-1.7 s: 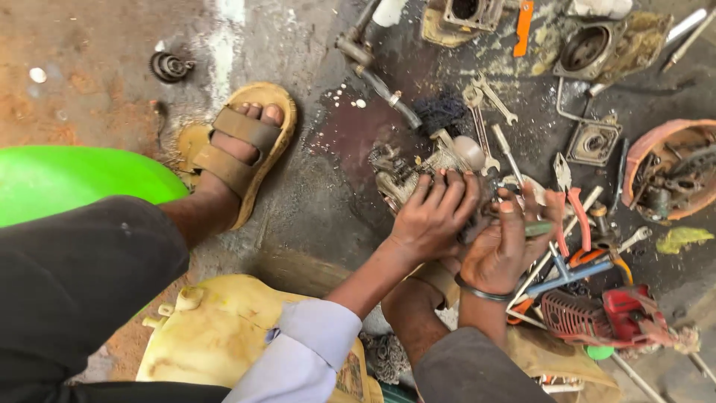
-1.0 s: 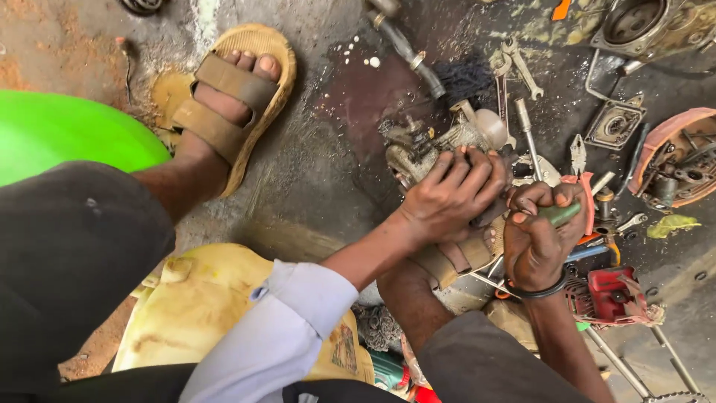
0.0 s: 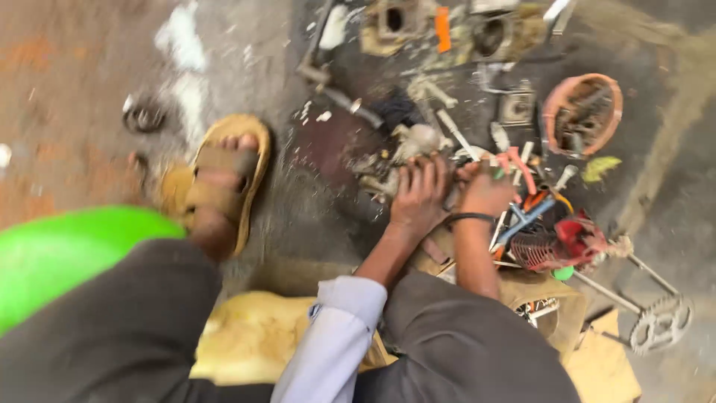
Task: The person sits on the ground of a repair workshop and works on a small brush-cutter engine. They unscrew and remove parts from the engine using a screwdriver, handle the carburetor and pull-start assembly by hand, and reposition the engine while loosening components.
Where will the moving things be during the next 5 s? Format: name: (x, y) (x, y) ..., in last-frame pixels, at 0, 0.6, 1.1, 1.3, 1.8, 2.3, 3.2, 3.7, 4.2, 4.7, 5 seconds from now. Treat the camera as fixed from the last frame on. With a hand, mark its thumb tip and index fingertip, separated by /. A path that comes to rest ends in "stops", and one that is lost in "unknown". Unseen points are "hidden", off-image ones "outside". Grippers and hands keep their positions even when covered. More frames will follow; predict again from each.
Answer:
green-handled screwdriver: (498, 174) (495, 177) (493, 181) (494, 175) (486, 172) (481, 164) (501, 188) (497, 194) (500, 196) (501, 189) (505, 199)
left hand: (450, 194)/(439, 156) (449, 218)/(438, 161) (455, 199)/(440, 159) (454, 208)/(440, 160) (457, 214)/(439, 157) (459, 212)/(429, 154) (444, 222)/(448, 155) (439, 191)/(450, 162) (431, 210)/(455, 166) (450, 204)/(452, 161) (449, 185)/(452, 160)
right hand: (489, 156)/(478, 167) (494, 180)/(493, 198) (478, 171)/(502, 169) (483, 165)/(495, 177) (472, 163)/(490, 172) (464, 157)/(482, 163) (502, 170)/(489, 183) (467, 186)/(485, 193) (489, 175)/(493, 185) (490, 169)/(506, 183) (493, 180)/(488, 186)

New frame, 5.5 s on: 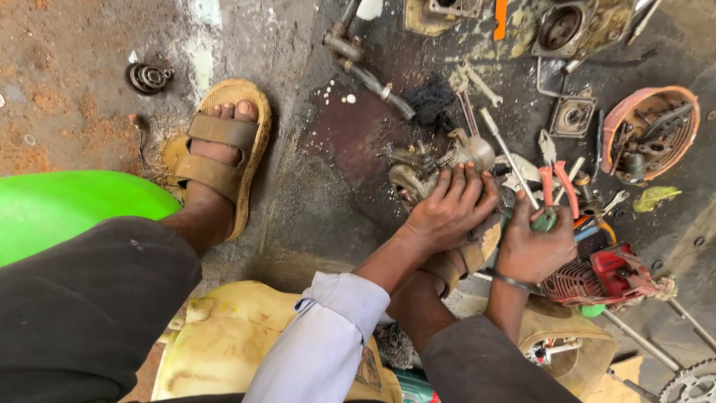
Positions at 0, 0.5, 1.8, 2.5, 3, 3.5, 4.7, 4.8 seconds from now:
small brush-cutter engine: (445, 174) (445, 177) (447, 178) (442, 172) (440, 174) (445, 176) (423, 184) (419, 182)
green-handled screwdriver: (543, 221) (549, 224) (539, 220) (538, 217) (532, 212) (528, 216) (484, 197) (467, 196)
left hand: (481, 201)/(483, 172) (477, 207)/(484, 174) (481, 218)/(484, 173) (472, 198)/(477, 168) (468, 201)/(479, 166) (458, 211)/(479, 171) (411, 160)/(388, 144) (416, 160)/(399, 161)
right hand: (526, 194)/(539, 213) (539, 192)/(532, 212) (531, 194)/(527, 204) (536, 190)/(527, 198) (511, 194)/(529, 214) (511, 204)/(526, 211) (504, 214)/(483, 198) (491, 210)/(475, 195)

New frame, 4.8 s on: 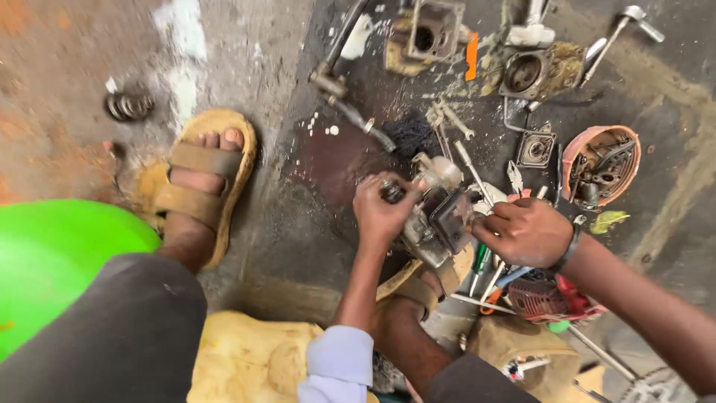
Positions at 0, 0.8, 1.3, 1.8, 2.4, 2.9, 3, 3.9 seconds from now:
green-handled screwdriver: (472, 222) hidden hidden (460, 255) hidden hidden hidden (521, 232)
left hand: (429, 188)/(410, 187) (440, 207)/(429, 195) (445, 222)/(433, 207) (417, 196)/(405, 192) (449, 211)/(440, 194) (476, 222)/(467, 196) (475, 216)/(464, 192) (467, 220)/(454, 204)
right hand: (495, 236)/(480, 221) (498, 227)/(502, 231) (495, 239)/(490, 251) (467, 259)/(495, 284) (485, 267)/(501, 275) (511, 251)/(519, 249) (502, 253)/(503, 244) (505, 212)/(509, 234)

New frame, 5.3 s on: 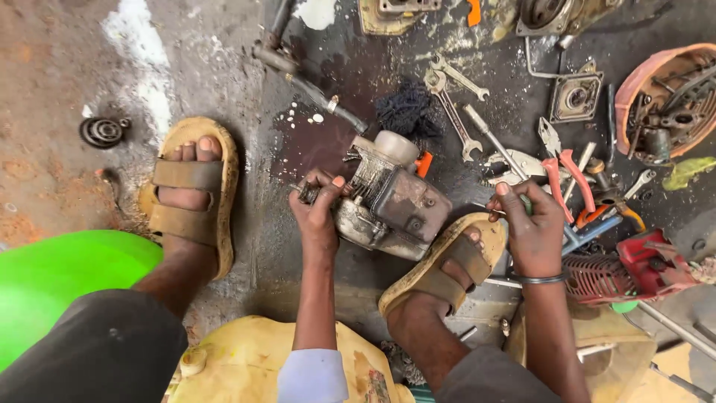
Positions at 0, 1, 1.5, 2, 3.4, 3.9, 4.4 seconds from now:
small brush-cutter engine: (386, 196) (381, 197) (374, 194) stops
green-handled screwdriver: (522, 205) (472, 226) (449, 219) (433, 222) (470, 235) (485, 209) (447, 215)
left hand: (338, 180)/(333, 191) (360, 180)/(346, 190) (359, 180)/(347, 190) (361, 179)/(348, 186) (370, 177)/(357, 167) (365, 179)/(352, 171) (362, 180)/(352, 174)
right hand: (501, 188)/(501, 202) (478, 192)/(475, 201) (458, 188)/(464, 201) (459, 197)/(460, 208) (454, 216)/(457, 209) (453, 201)/(471, 200) (431, 236)/(441, 232)

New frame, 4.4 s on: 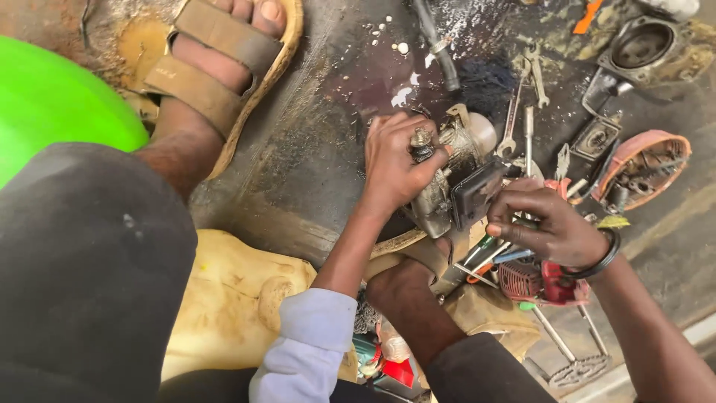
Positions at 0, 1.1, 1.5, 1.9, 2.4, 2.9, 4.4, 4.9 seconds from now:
green-handled screwdriver: (517, 217) (513, 210) (513, 241) (502, 232) (508, 225) (513, 220) (523, 237) (553, 235)
left hand: (450, 151)/(434, 138) (452, 150)/(433, 144) (446, 153)/(430, 139) (451, 152)/(436, 131) (454, 153)/(439, 139) (451, 159)/(434, 145) (443, 154)/(429, 153) (419, 145)/(411, 149)
right hand: (492, 231)/(500, 230) (528, 195)/(526, 192) (539, 198)/(560, 194) (504, 229)/(502, 215) (509, 209)/(509, 203) (502, 203)/(511, 204) (500, 221)/(507, 208) (555, 249)/(576, 231)

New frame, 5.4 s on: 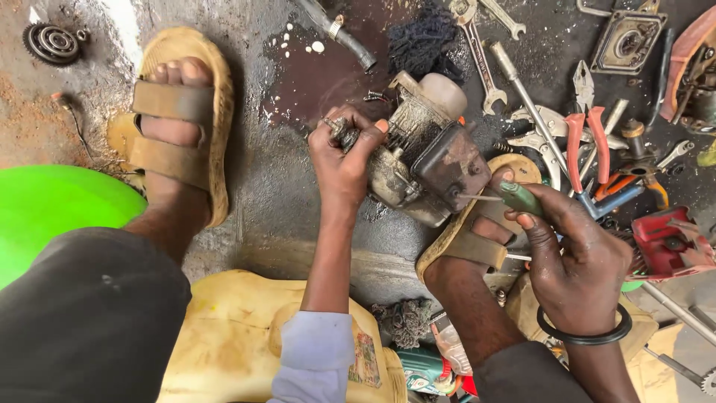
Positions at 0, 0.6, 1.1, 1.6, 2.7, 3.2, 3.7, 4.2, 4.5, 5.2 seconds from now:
small brush-cutter engine: (416, 151) (416, 153) (418, 151) (418, 148) (388, 159) (415, 143) (410, 146) (412, 147) (405, 143) (407, 138)
green-handled screwdriver: (516, 197) (516, 182) (524, 181) (513, 190) (476, 212) (483, 212) (484, 222) (486, 221) (483, 218) (492, 219)
red-handled pliers: (585, 115) (585, 115) (585, 115) (585, 115) (585, 115) (585, 115) (585, 115) (599, 141) (649, 253) hidden
left hand: (381, 126)/(373, 137) (383, 126)/(374, 139) (383, 126)/(374, 138) (382, 128)/(371, 141) (364, 132)/(301, 98) (464, 208)/(475, 184) (457, 206)/(469, 200) (454, 206)/(468, 201) (456, 206)/(465, 197) (447, 209)/(465, 198)
right hand: (524, 214)/(529, 187) (528, 196)/(533, 172) (529, 197)/(538, 171) (520, 207)/(528, 180) (505, 233)/(497, 213) (503, 232)/(503, 205) (572, 139)/(610, 119) (582, 172)/(649, 123) (609, 237)/(641, 193) (545, 241)/(551, 205)

